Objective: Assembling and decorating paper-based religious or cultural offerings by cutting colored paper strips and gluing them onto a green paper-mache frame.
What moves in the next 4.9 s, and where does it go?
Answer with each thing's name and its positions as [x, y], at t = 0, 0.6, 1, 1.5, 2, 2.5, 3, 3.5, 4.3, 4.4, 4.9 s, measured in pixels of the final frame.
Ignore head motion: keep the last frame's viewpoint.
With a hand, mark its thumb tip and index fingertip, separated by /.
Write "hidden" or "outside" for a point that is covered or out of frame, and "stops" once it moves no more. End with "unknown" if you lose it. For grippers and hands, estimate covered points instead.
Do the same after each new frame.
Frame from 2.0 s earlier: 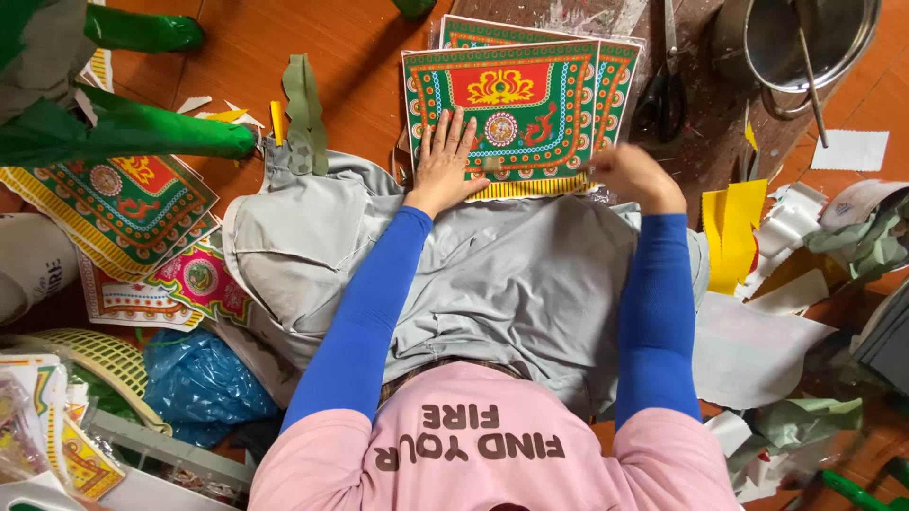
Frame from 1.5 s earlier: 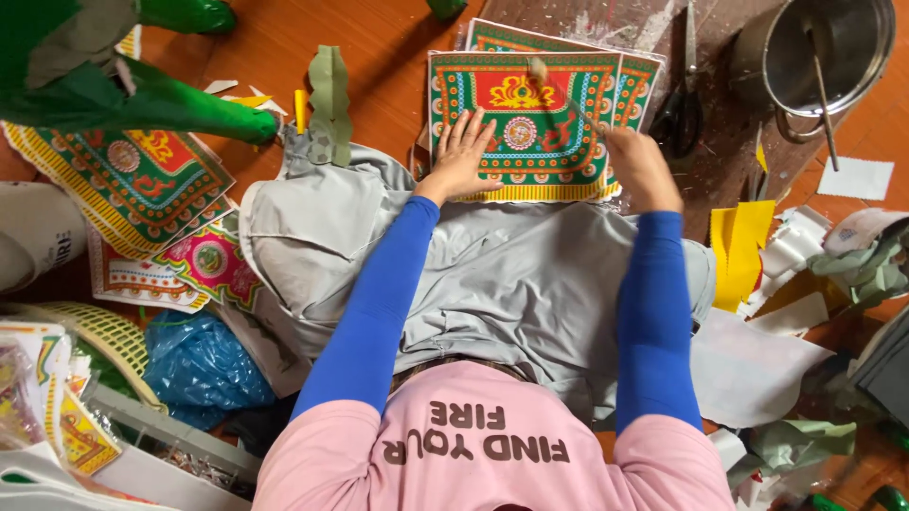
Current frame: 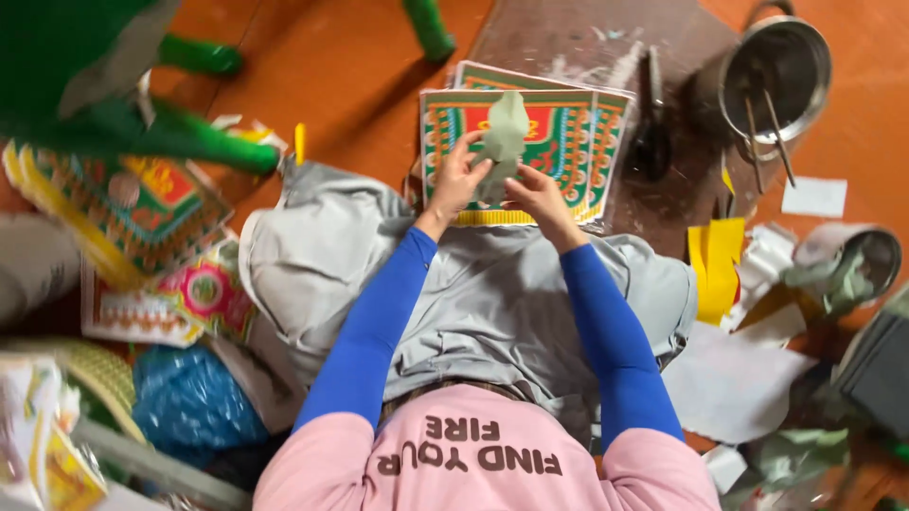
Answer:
grey-green scalloped paper cutout: [501, 145] [517, 157] [508, 152] [452, 206] [436, 205] [505, 141] stops
small folded white paper: [724, 466] [724, 466] [724, 466] [724, 466] [724, 466] [724, 466] [724, 466] [749, 331] [753, 351] [767, 358] hidden
left hand: [493, 165]/[490, 136] [509, 157]/[510, 122] [507, 176]/[509, 132] [447, 202]/[443, 165] [432, 207]/[429, 177] [463, 273]/[463, 278] [458, 278]/[457, 281] [461, 279]/[459, 282] [458, 284]/[458, 286] [461, 286]/[461, 287] [502, 330]/[512, 316]
right hand: [507, 179]/[502, 165] [513, 185]/[526, 164] [506, 196]/[504, 181] [440, 270]/[441, 237] [444, 258]/[442, 248] [725, 318]/[722, 309] [762, 318]/[801, 312] [701, 327]/[751, 341] [709, 355]/[745, 363] [705, 346]/[760, 354] [531, 230]/[538, 200]

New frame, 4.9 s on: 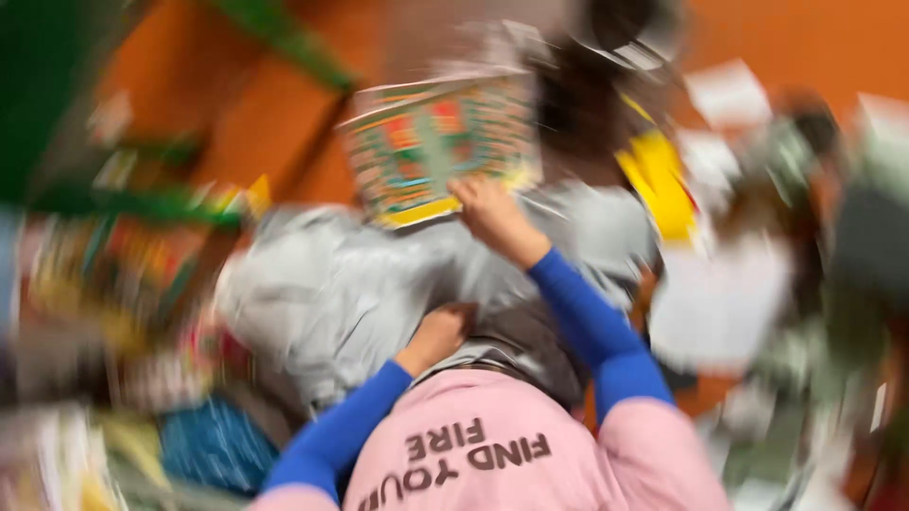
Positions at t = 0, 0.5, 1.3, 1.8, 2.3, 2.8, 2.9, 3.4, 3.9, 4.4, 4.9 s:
left hand: [466, 320]/[472, 303] [338, 281]/[335, 277] [202, 439]/[202, 445] outside outside outside outside outside outside outside [176, 508]/outside
right hand: [455, 215]/[451, 184] [371, 238]/[366, 233] [387, 223]/[385, 221] [378, 235]/[378, 230] [373, 234]/[372, 230] [372, 227]/[372, 224] [374, 221]/[375, 218] [369, 212]/[373, 210] stops

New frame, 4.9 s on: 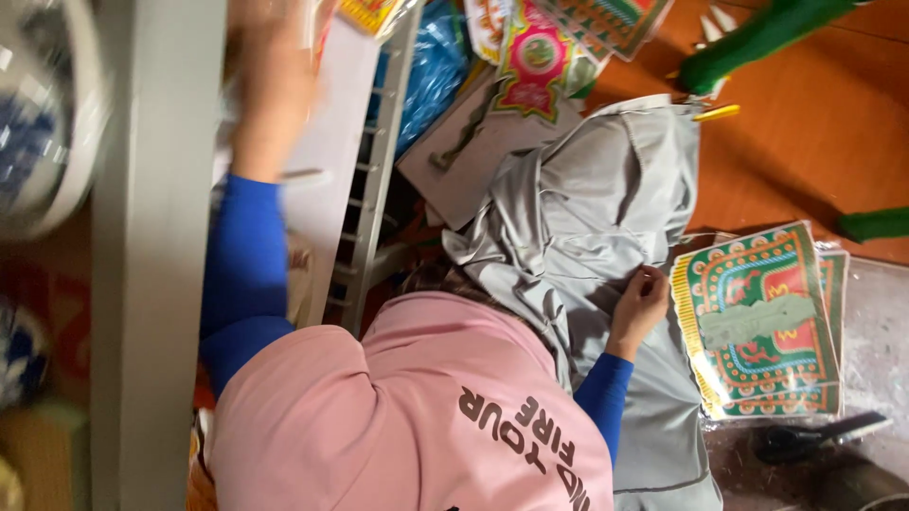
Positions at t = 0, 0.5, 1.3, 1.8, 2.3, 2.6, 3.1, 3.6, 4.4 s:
pink paper ornament: [537, 58] [537, 58] [537, 58] [551, 77] [580, 86] [601, 102] [608, 76] stops
white and red patterned paper sheet: [487, 28] [484, 23] [492, 44] [501, 41] [546, 41] [573, 53] [555, 38] stops
bundle of decorated papers in plastic: [281, 44] [335, 10] stops
white card with dark cutout: [457, 149] [457, 149] [461, 160] [453, 160] [453, 160] [453, 160] [453, 160] [478, 171] [479, 168]
left hand: [395, 65]/[406, 18] [478, 65]/[484, 52] [518, 126]/[519, 120] [512, 66]/[501, 58] [553, 75]/[544, 52] [576, 77]/[566, 57] [504, 93]/[506, 71] [523, 153]/[523, 151] [515, 147]/[517, 142]

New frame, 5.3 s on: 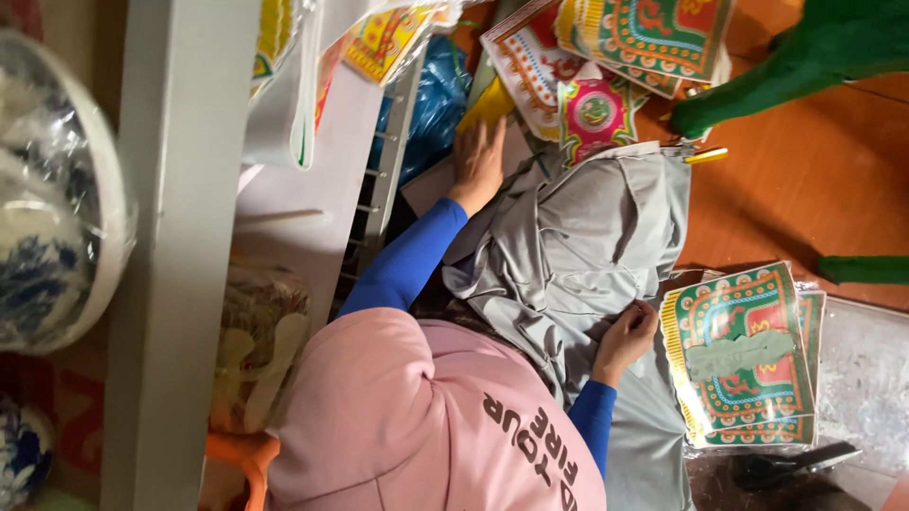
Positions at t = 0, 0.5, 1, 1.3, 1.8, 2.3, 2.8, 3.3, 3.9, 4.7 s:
right hand: [638, 306]/[636, 302] [640, 309]/[639, 305] [634, 309]/[633, 305] [621, 310]/[622, 306] [620, 300]/[620, 298] [622, 302]/[626, 299] [619, 350]/[642, 341] [652, 501]/outside outside [605, 496]/[629, 510]

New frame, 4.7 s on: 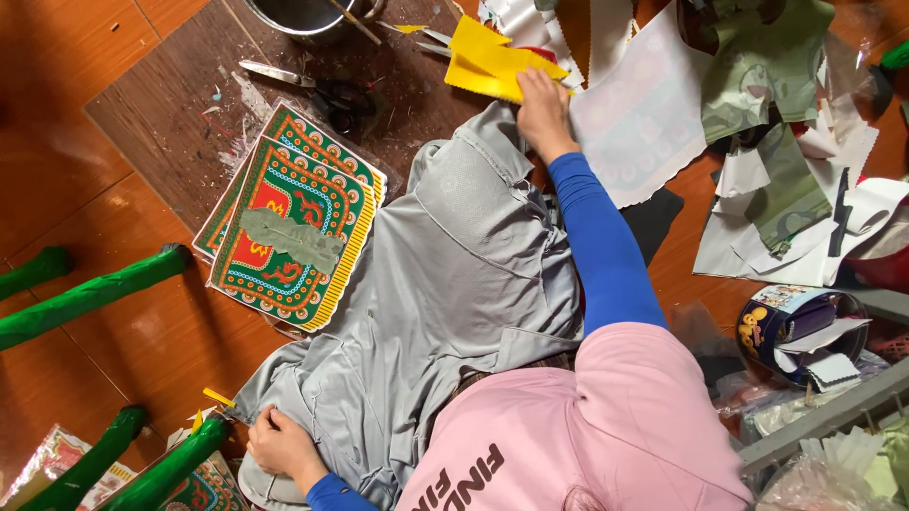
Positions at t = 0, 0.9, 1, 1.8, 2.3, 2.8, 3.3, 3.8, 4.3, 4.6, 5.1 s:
large white curved paper sheet: [639, 114] [639, 114] [639, 114] [610, 128] [724, 103] [738, 155] stops
green paper strip with white back: hidden hidden hidden hidden hidden hidden hidden [568, 170] [411, 236] [381, 248] [380, 287]
left hand: [274, 410]/[272, 408] [271, 420]/[270, 418] [272, 420]/[270, 418] [269, 420]/[269, 419] [267, 419]/[266, 417] [264, 418]/[264, 415] [259, 404]/[257, 403] [407, 295]/[395, 269] [382, 273]/[376, 247] [344, 276]/[345, 256] [356, 291]/[359, 272]
right hand: [529, 98]/[524, 63] [544, 132]/[550, 86] [564, 160]/[585, 107] [638, 169]/[672, 169] [773, 128]/[789, 114] [740, 142]/[760, 126] [666, 119]/[670, 118] [583, 181]/[584, 180] [417, 351]/[380, 335] outside [378, 272]/[383, 257]

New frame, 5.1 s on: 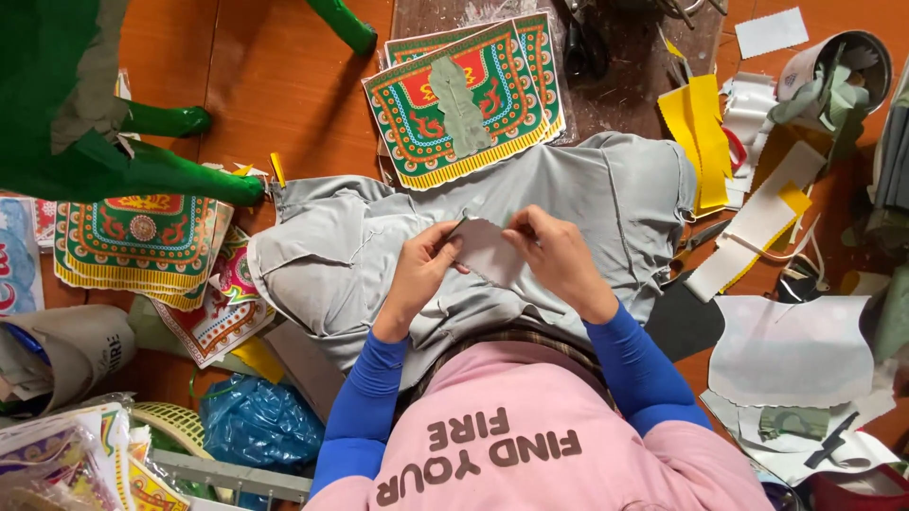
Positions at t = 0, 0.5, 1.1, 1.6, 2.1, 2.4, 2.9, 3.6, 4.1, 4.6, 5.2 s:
gold-handled scissors: [693, 244] [693, 244] [693, 244] [693, 244] [765, 223] [762, 216] [753, 213] [724, 277] [699, 242] [698, 223] [715, 267]
green paper strip with white back: [487, 250] [487, 255] [451, 238] [506, 244] [610, 229] [622, 225] [617, 220] [627, 233] [623, 238] [622, 241] [700, 257]
green paper strip with white back: hidden hidden [680, 283] [764, 366] [761, 337] [761, 337] [761, 337] [761, 337] [761, 337] [761, 337] hidden
left hand: [459, 241]/[470, 227] [472, 239]/[474, 208] [405, 200]/[413, 191] [521, 221]/[528, 211] [555, 224]/[547, 217] [576, 232]/[567, 211] [585, 230]/[579, 220] [595, 232]/[592, 228] [591, 242]/[589, 238] [589, 244]/[590, 240] [514, 231]/[512, 223]
right hand: [503, 235]/[514, 227] [506, 230]/[515, 229] [597, 292]/[591, 273] [756, 358]/[777, 346] [670, 253]/[705, 244] [693, 258]/[717, 248] [689, 265]/[721, 240] [634, 352]/[628, 329] [602, 308]/[608, 305] [596, 289]/[604, 291] [669, 295]/[682, 298]

